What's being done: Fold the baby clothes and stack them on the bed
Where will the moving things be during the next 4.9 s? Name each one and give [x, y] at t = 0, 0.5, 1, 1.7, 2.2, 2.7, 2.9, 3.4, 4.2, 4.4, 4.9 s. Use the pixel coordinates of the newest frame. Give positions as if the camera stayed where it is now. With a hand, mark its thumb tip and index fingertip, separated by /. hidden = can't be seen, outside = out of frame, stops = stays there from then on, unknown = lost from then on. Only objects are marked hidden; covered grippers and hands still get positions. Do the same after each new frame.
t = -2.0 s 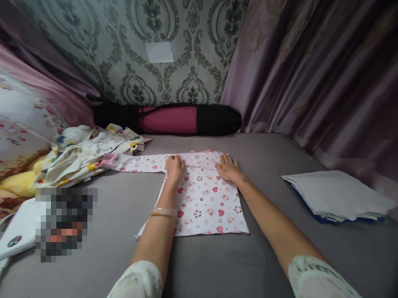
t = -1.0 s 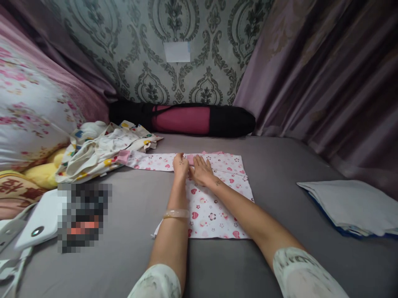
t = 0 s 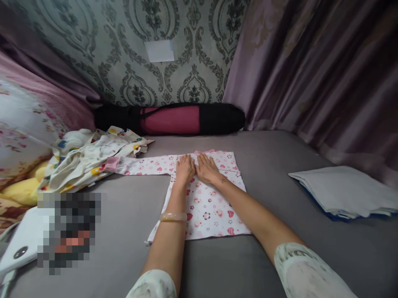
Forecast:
left hand: [193, 161]/[191, 155] [192, 164]/[189, 158] [190, 163]/[184, 156] [162, 151]/[159, 151] [136, 167]/[128, 164] unknown
right hand: [196, 165]/[198, 156] [214, 161]/[222, 153] [223, 161]/[229, 154] [222, 160]/[228, 152] [177, 170]/[177, 160] [175, 169]/[174, 162] [176, 166]/[175, 161] [171, 166]/[174, 158] [227, 146]/[216, 150] [232, 147]/[220, 152] [222, 159]/[222, 150]

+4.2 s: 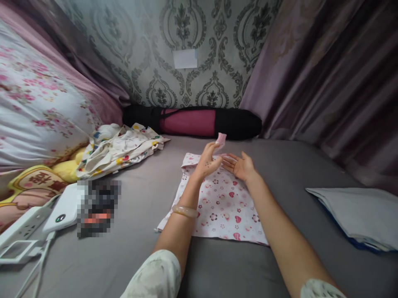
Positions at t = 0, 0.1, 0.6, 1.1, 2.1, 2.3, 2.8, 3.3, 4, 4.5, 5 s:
left hand: [221, 156]/[222, 145] [227, 165]/[230, 155] [194, 160]/[198, 151] [193, 164]/[195, 155] [211, 163]/[207, 157] [207, 162]/[201, 156] [203, 161]/[193, 156] [202, 160]/[196, 153] [208, 165]/[203, 156] [214, 168]/[211, 158] [213, 164]/[211, 156]
right hand: [240, 152]/[229, 155] [245, 153]/[232, 157] [233, 164]/[234, 155] [237, 163]/[237, 152] [215, 169]/[215, 160] [217, 168]/[221, 159] [227, 167]/[234, 160] [230, 164]/[234, 158] [227, 166]/[229, 158] [222, 167]/[222, 159] [214, 167]/[212, 158]

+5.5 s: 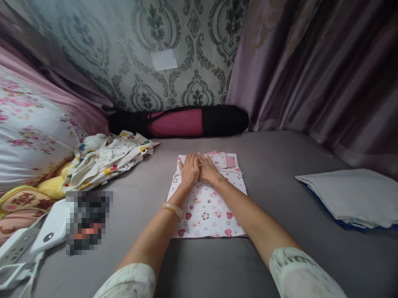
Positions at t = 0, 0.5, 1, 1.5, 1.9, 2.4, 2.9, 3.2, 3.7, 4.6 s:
left hand: [196, 160]/[196, 155] [199, 161]/[197, 155] [201, 164]/[195, 157] [193, 165]/[191, 157] [192, 164]/[188, 156] [172, 190]/[165, 183] [172, 219]/[165, 216] [169, 217]/[159, 216] [166, 225]/[166, 207] [157, 236]/[167, 224]
right hand: [196, 171]/[193, 159] [203, 162]/[203, 155] [209, 161]/[213, 153] [221, 162]/[224, 154] [223, 161]/[225, 153] [246, 191]/[248, 183] [252, 222]/[246, 210] [253, 225]/[245, 222] [259, 234]/[245, 220] [264, 237]/[255, 233]

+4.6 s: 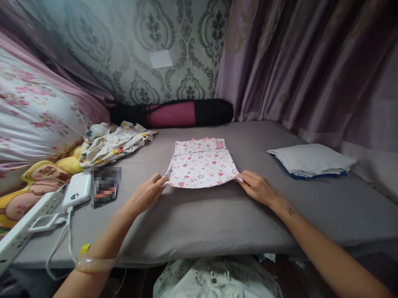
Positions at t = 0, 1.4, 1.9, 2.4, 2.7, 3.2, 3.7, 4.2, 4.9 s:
white baby shirt with pink heart print: [201, 164] [201, 155] [201, 156] [202, 154] [202, 154] [202, 155] [203, 153] stops
left hand: [165, 187]/[171, 181] [175, 145]/[175, 147] [176, 145]/[175, 150] [174, 155]/[169, 164] [178, 163]/[174, 165] [175, 167]/[172, 171] [183, 156]/[184, 155] [200, 152]/[197, 147] [199, 152]/[197, 148]
right hand: [240, 181]/[234, 181] [225, 144]/[227, 146] [224, 143]/[227, 148] [231, 150]/[231, 160] [228, 159]/[230, 164] [230, 162]/[232, 168] [227, 144]/[227, 148] [225, 143]/[227, 143] [202, 152]/[202, 146]

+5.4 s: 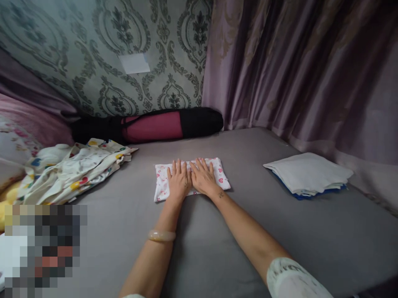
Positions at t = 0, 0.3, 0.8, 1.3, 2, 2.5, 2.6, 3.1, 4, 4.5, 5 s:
left hand: [189, 173]/[185, 164] [190, 175]/[185, 167] [186, 174]/[179, 167] [179, 173]/[171, 166] [175, 173]/[166, 169] [187, 174]/[179, 167] [191, 176]/[183, 168] [179, 173]/[175, 167] [186, 171]/[182, 163] [180, 171]/[173, 165] [174, 173]/[166, 168]
right hand: [192, 174]/[191, 164] [193, 176]/[191, 166] [196, 173]/[196, 164] [203, 169]/[206, 160] unknown

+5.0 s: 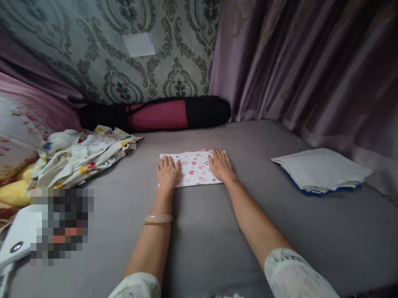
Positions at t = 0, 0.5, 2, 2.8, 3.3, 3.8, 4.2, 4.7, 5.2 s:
left hand: [179, 162]/[170, 157] [176, 168]/[169, 161] [177, 170]/[176, 165] [161, 170]/[164, 161] [156, 166]/[158, 157] [144, 165]/[143, 159] [144, 165]/[143, 159] [174, 166]/[176, 159] [191, 174]/[186, 163]
right hand: [210, 157]/[214, 151] [214, 162]/[217, 153] [202, 161]/[204, 153] [183, 163]/[187, 153] [169, 166]/[173, 156] [161, 165]/[163, 156] [155, 175]/[158, 163] [182, 172]/[182, 160] [196, 168]/[196, 157]

